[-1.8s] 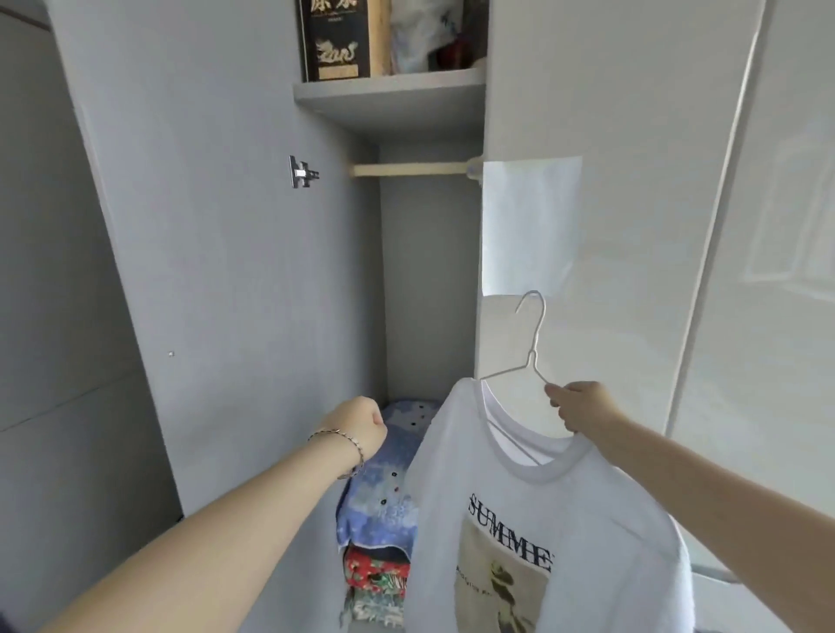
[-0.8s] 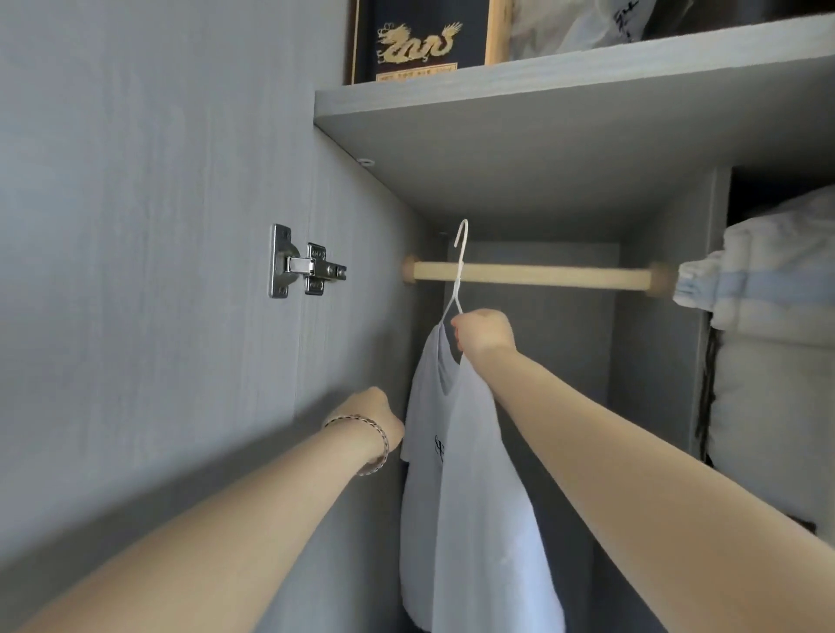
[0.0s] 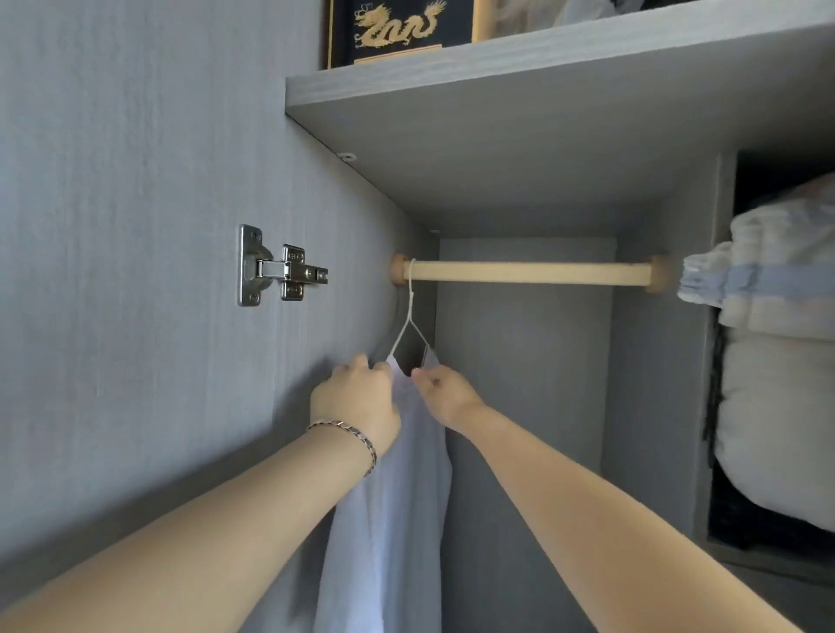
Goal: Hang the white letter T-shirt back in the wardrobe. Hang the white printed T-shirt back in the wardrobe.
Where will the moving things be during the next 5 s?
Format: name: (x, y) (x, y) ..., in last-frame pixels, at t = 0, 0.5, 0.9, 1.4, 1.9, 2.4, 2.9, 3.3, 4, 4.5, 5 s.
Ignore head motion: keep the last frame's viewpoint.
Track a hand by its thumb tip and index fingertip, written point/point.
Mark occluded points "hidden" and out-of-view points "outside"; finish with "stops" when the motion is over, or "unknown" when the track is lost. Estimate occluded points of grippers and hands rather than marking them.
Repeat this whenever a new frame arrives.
white SUMMER T-shirt on hanger: (391, 522) (392, 543) stops
left hand: (385, 396)/(381, 385) (473, 618)/outside unknown
right hand: (420, 380)/(419, 399) (555, 614)/outside unknown

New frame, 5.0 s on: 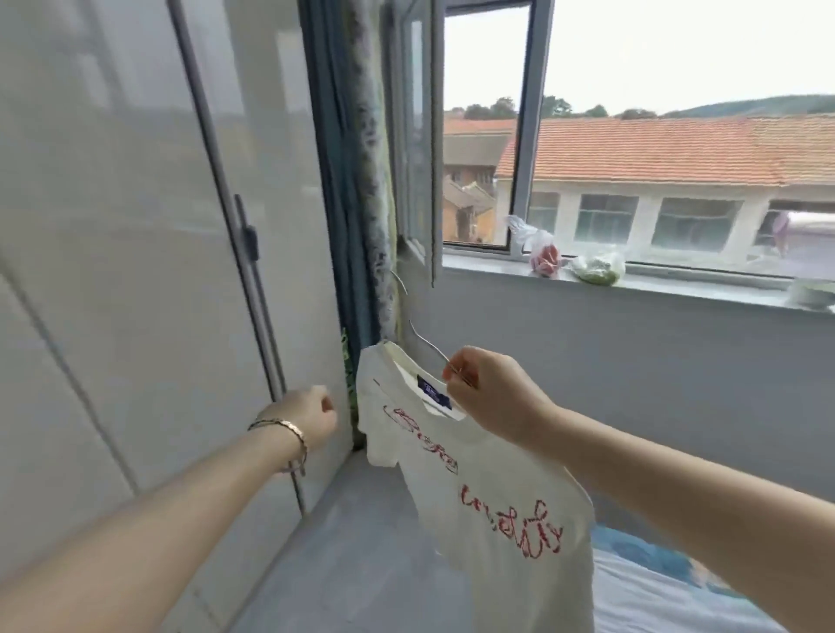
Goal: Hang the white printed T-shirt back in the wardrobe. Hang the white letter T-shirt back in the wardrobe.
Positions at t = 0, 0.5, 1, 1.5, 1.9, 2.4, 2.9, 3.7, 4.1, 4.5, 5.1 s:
white T-shirt with red script on hanger: (489, 522) outside hidden hidden hidden hidden hidden hidden hidden hidden hidden
right hand: (452, 378)/(442, 383) outside unknown

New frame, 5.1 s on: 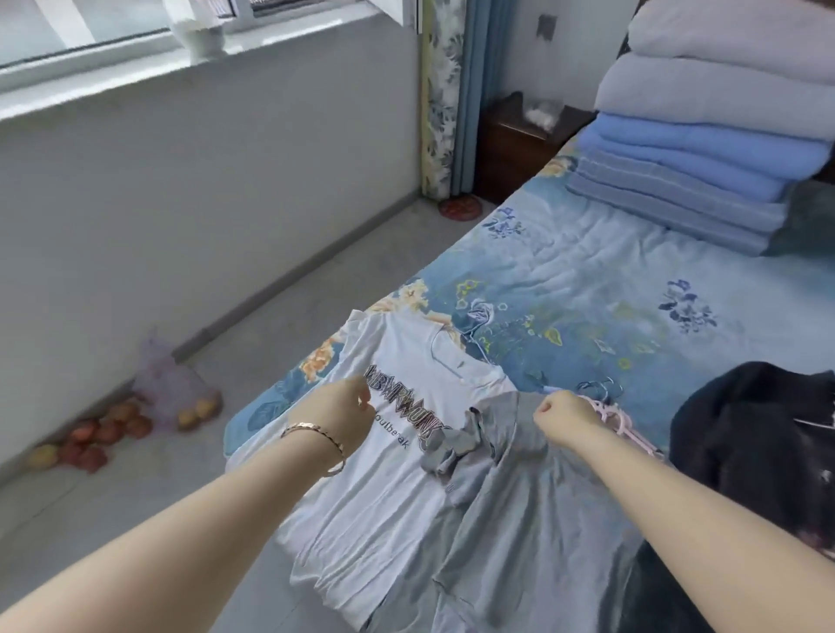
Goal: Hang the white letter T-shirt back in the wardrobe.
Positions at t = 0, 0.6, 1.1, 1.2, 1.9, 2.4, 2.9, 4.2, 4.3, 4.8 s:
white T-shirt with black lettering on hanger: (378, 450) (406, 423) (385, 391) (366, 382) outside hidden hidden hidden hidden hidden
left hand: (357, 399)/(366, 398) (408, 355)/(413, 357) (357, 345)/(363, 344) (329, 340)/(337, 342) outside unknown
right hand: (546, 419)/(546, 433) (490, 372)/(495, 378) (436, 310)/(438, 324) (407, 287)/(412, 303) unknown

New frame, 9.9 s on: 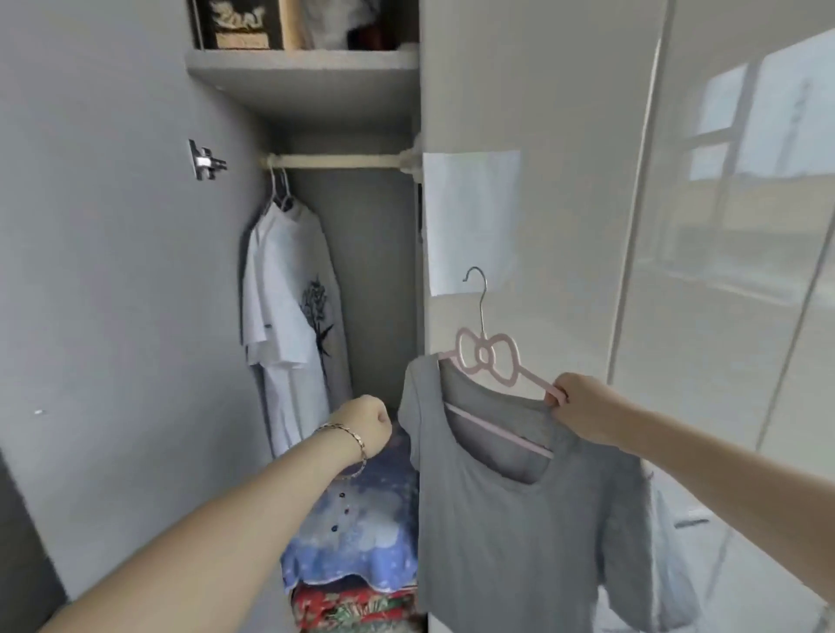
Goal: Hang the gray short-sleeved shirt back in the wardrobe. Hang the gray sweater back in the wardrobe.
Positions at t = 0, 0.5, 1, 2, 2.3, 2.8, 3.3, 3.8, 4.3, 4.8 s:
gray short-sleeved shirt on pink bow hanger: (522, 522) (367, 352) (339, 272) (298, 284) stops
left hand: (383, 422)/(392, 437) (276, 292)/(287, 303) (262, 229)/(272, 237) (418, 348)/(422, 355) (686, 552)/(685, 568) unknown
right hand: (559, 405)/(553, 409) (375, 259)/(375, 263) (305, 193)/(307, 197) (460, 382)/(464, 390) outside unknown

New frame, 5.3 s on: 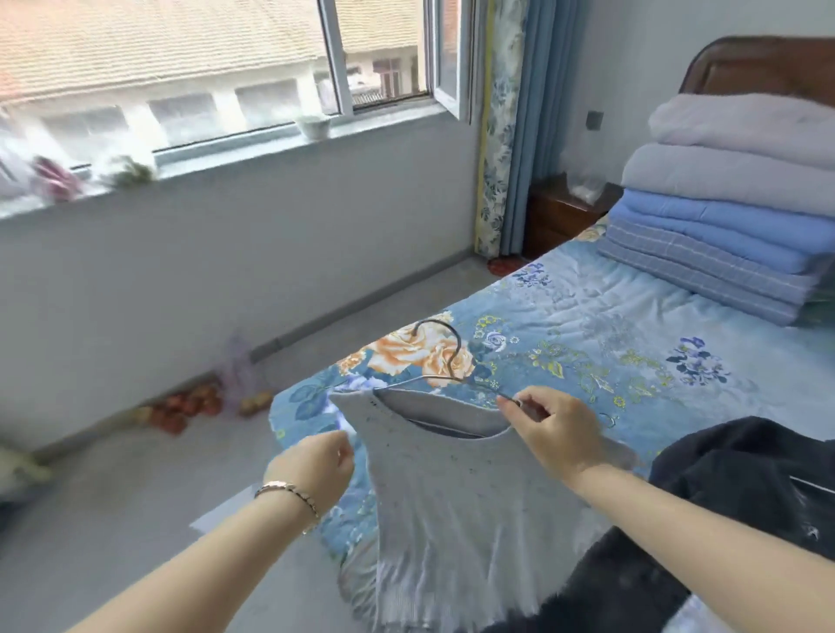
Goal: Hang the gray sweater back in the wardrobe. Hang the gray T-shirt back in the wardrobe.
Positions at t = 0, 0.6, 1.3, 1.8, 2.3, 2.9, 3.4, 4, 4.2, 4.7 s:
gray patterned sweater on wire hanger: (470, 509) outside hidden hidden hidden hidden hidden hidden hidden hidden

